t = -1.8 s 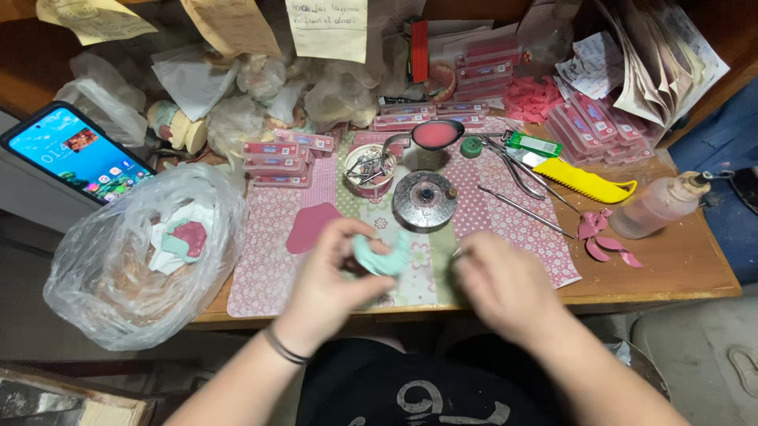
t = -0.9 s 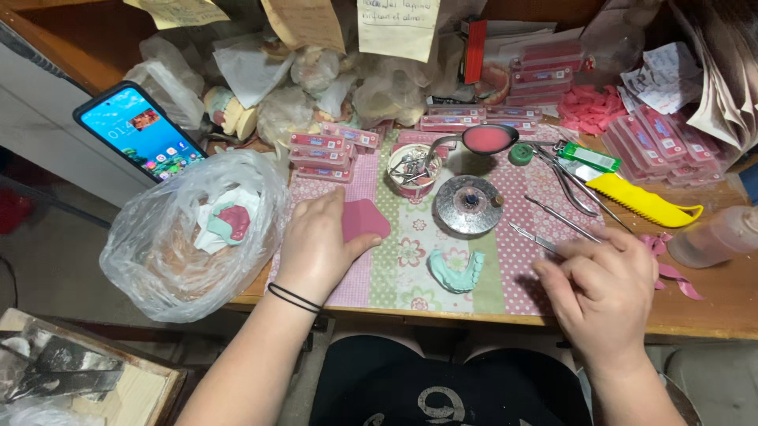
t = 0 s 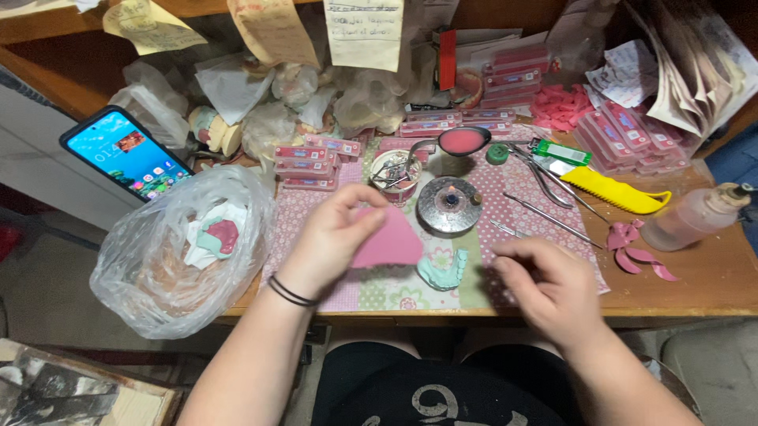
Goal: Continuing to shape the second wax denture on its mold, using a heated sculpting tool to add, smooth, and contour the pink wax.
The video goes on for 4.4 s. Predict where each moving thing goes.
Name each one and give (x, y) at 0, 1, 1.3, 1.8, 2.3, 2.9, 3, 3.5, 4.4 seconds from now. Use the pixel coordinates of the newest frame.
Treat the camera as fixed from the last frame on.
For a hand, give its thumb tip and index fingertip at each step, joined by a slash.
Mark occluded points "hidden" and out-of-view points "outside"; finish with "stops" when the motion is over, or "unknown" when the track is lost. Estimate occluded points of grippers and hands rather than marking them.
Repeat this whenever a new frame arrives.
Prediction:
pink wax sheet: (386, 239) (476, 183) (444, 197) (443, 223) (473, 184) (426, 190) (436, 201) (455, 201) (453, 199)
left hand: (388, 226)/(390, 213) (409, 181)/(397, 190) (462, 235)/(432, 210) (424, 199)/(422, 205) (421, 198)/(409, 222) (403, 187)/(406, 203) (414, 197)/(415, 213) (422, 207)/(423, 202) (401, 177)/(378, 184)
right hand: (498, 262)/(493, 253) (502, 189)/(523, 185) (467, 215)/(489, 216) (469, 224)/(492, 223) (497, 192)/(516, 191) (490, 192)/(504, 195) (490, 193)/(504, 197) (500, 189)/(487, 201) (481, 203)/(500, 199)

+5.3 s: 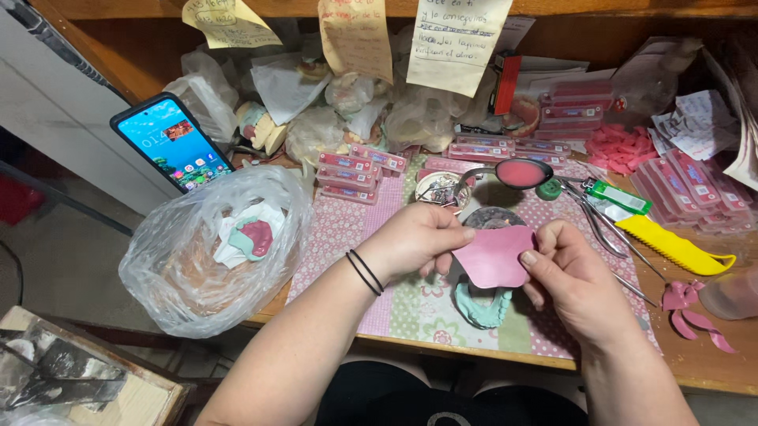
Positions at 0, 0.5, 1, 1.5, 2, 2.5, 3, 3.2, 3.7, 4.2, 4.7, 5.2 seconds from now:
pink wax sheet: (495, 256) (482, 238) (474, 231) (498, 266) (522, 233) (517, 236) (503, 241) (494, 253) (476, 231) (505, 236) (511, 228) (494, 241)
left hand: (474, 234)/(458, 252) (459, 219)/(458, 232) (452, 211)/(447, 227) (480, 235)/(467, 251) (460, 202)/(435, 235) (460, 202)/(436, 234) (464, 212)/(455, 233) (468, 227)/(465, 243) (448, 209)/(450, 222) (470, 235)/(485, 232) (455, 207)/(440, 203) (467, 212)/(453, 231)
right hand: (523, 255)/(546, 254) (541, 242)/(562, 243) (540, 246)/(563, 247) (530, 259)/(552, 253) (557, 236)/(581, 240) (551, 239)/(573, 241) (537, 242)/(558, 238) (529, 244)/(550, 243) (542, 239)/(562, 236) (544, 247)/(551, 245) (539, 242)/(562, 239) (520, 252)/(544, 250)

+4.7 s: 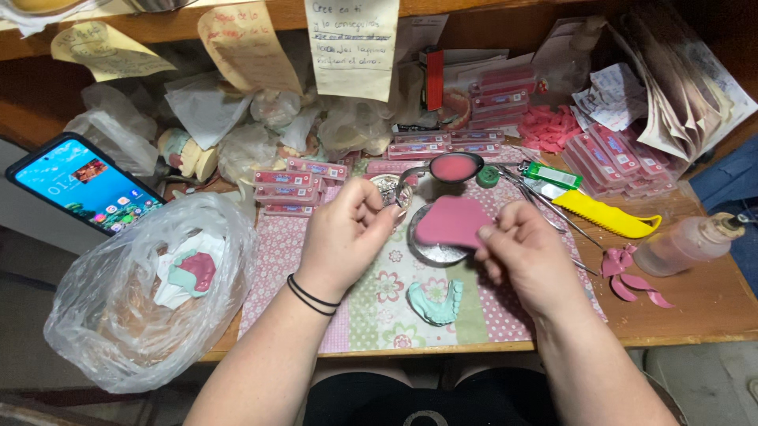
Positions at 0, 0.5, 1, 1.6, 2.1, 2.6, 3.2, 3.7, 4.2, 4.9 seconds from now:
pink wax sheet: (452, 222) (437, 239) (439, 237) (425, 230) (447, 245) (466, 225) (439, 247) (424, 237) (443, 233) (462, 216)
left hand: (393, 211)/(378, 209) (407, 214)/(397, 235) (420, 247)/(415, 261) (402, 230)/(400, 248) (410, 237)/(425, 227) (394, 216)/(377, 212) (413, 231)/(413, 248) (399, 221)/(399, 238) (406, 233)/(415, 230) (398, 215)/(383, 210)
right hand: (480, 233)/(500, 227) (463, 246)/(485, 241) (464, 245)/(486, 238) (484, 223)/(497, 228) (473, 248)/(478, 231) (490, 230)/(505, 217) (461, 249)/(480, 233) (479, 235)/(498, 226) (501, 224)/(486, 229) (488, 227)/(507, 220)

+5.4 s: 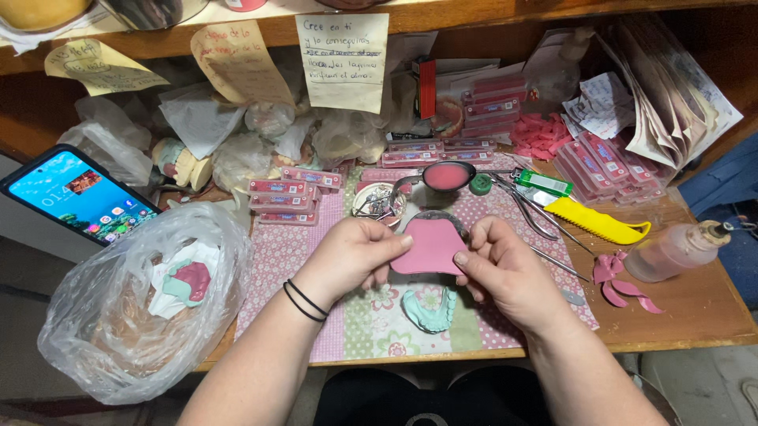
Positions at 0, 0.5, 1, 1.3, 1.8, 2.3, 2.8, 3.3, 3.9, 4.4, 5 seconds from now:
pink wax sheet: (429, 246) (424, 241) (441, 251) (469, 227) (439, 252) (426, 255) (438, 243) (454, 228) (432, 243) (426, 234) (462, 232)
left hand: (409, 240)/(405, 257) (400, 235)/(401, 251) (406, 244)/(413, 239) (395, 236)/(391, 227) (401, 231)/(396, 244) (398, 236)/(400, 248) (397, 242)/(406, 239) (396, 238)/(387, 237) (407, 248)/(406, 258) (400, 238)/(399, 249) (396, 239)/(404, 233)
right hand: (456, 262)/(474, 248) (477, 233)/(493, 235) (480, 242)/(473, 234) (494, 228)/(510, 220) (464, 250)/(481, 233) (475, 240)/(489, 231) (500, 236)/(481, 233) (481, 241)/(498, 229) (461, 258)/(479, 245) (487, 232)/(503, 232) (494, 232)/(511, 224)

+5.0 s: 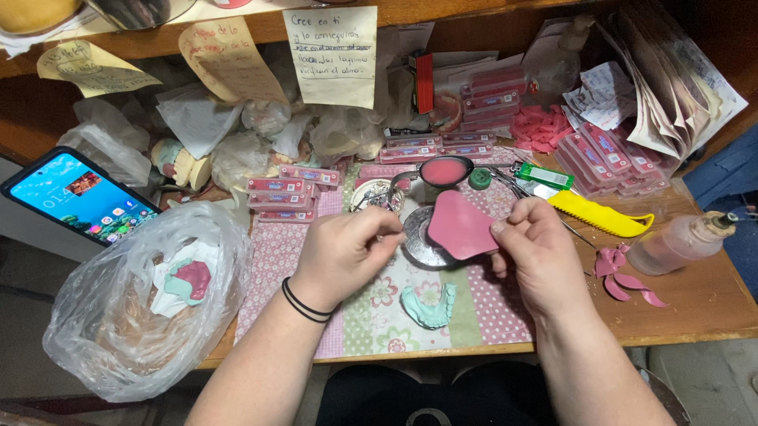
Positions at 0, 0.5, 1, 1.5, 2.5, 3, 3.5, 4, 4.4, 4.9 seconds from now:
pink wax sheet: (462, 226) (440, 242) (429, 242) (446, 221) (449, 226) (433, 214) (427, 226) (438, 246) (445, 246) (431, 232)
left hand: (396, 235)/(403, 228) (389, 226)/(387, 221) (403, 227)/(401, 197) (408, 235)/(416, 234) (412, 240)/(414, 237) (394, 221)/(397, 223) (394, 227)/(395, 226) (390, 220)/(389, 206) (385, 216)/(387, 210) (394, 218)/(394, 200)
right hand: (495, 226)/(512, 218) (470, 242)/(486, 233) (463, 247)/(476, 235) (485, 223)/(482, 221) (488, 219)/(492, 217) (468, 229)/(468, 226) (466, 238)/(467, 233) (475, 237)/(490, 222) (477, 236)/(491, 232) (467, 231)/(484, 225)

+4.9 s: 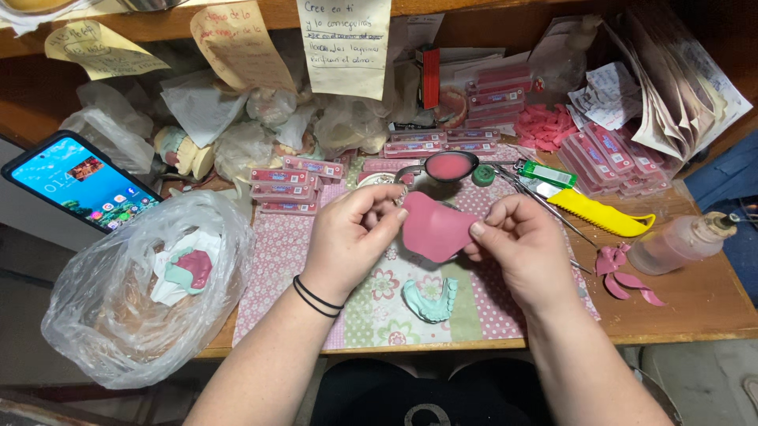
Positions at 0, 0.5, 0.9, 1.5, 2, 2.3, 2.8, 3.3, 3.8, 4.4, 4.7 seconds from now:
pink wax sheet: (437, 227) (446, 220) (447, 213) (428, 220) (424, 228) (435, 220) (448, 219) (434, 223) (458, 263) (449, 266) (443, 268)
left hand: (401, 213)/(401, 194) (415, 228)/(414, 223) (407, 223)/(412, 222) (393, 215)/(391, 209) (396, 219)/(396, 189) (403, 221)/(412, 211) (410, 226)/(410, 223) (397, 221)/(401, 218) (408, 233)/(402, 214) (436, 292)/(454, 248) (432, 269)/(432, 239)
right hand: (472, 228)/(489, 222) (481, 222)/(485, 217) (487, 219)/(484, 217) (466, 227)/(467, 216) (460, 226)/(476, 208) (463, 222)/(470, 214) (486, 219)/(495, 214) (472, 228)/(479, 222) (486, 237)/(503, 223) (422, 278)/(437, 260) (478, 249)/(462, 232)

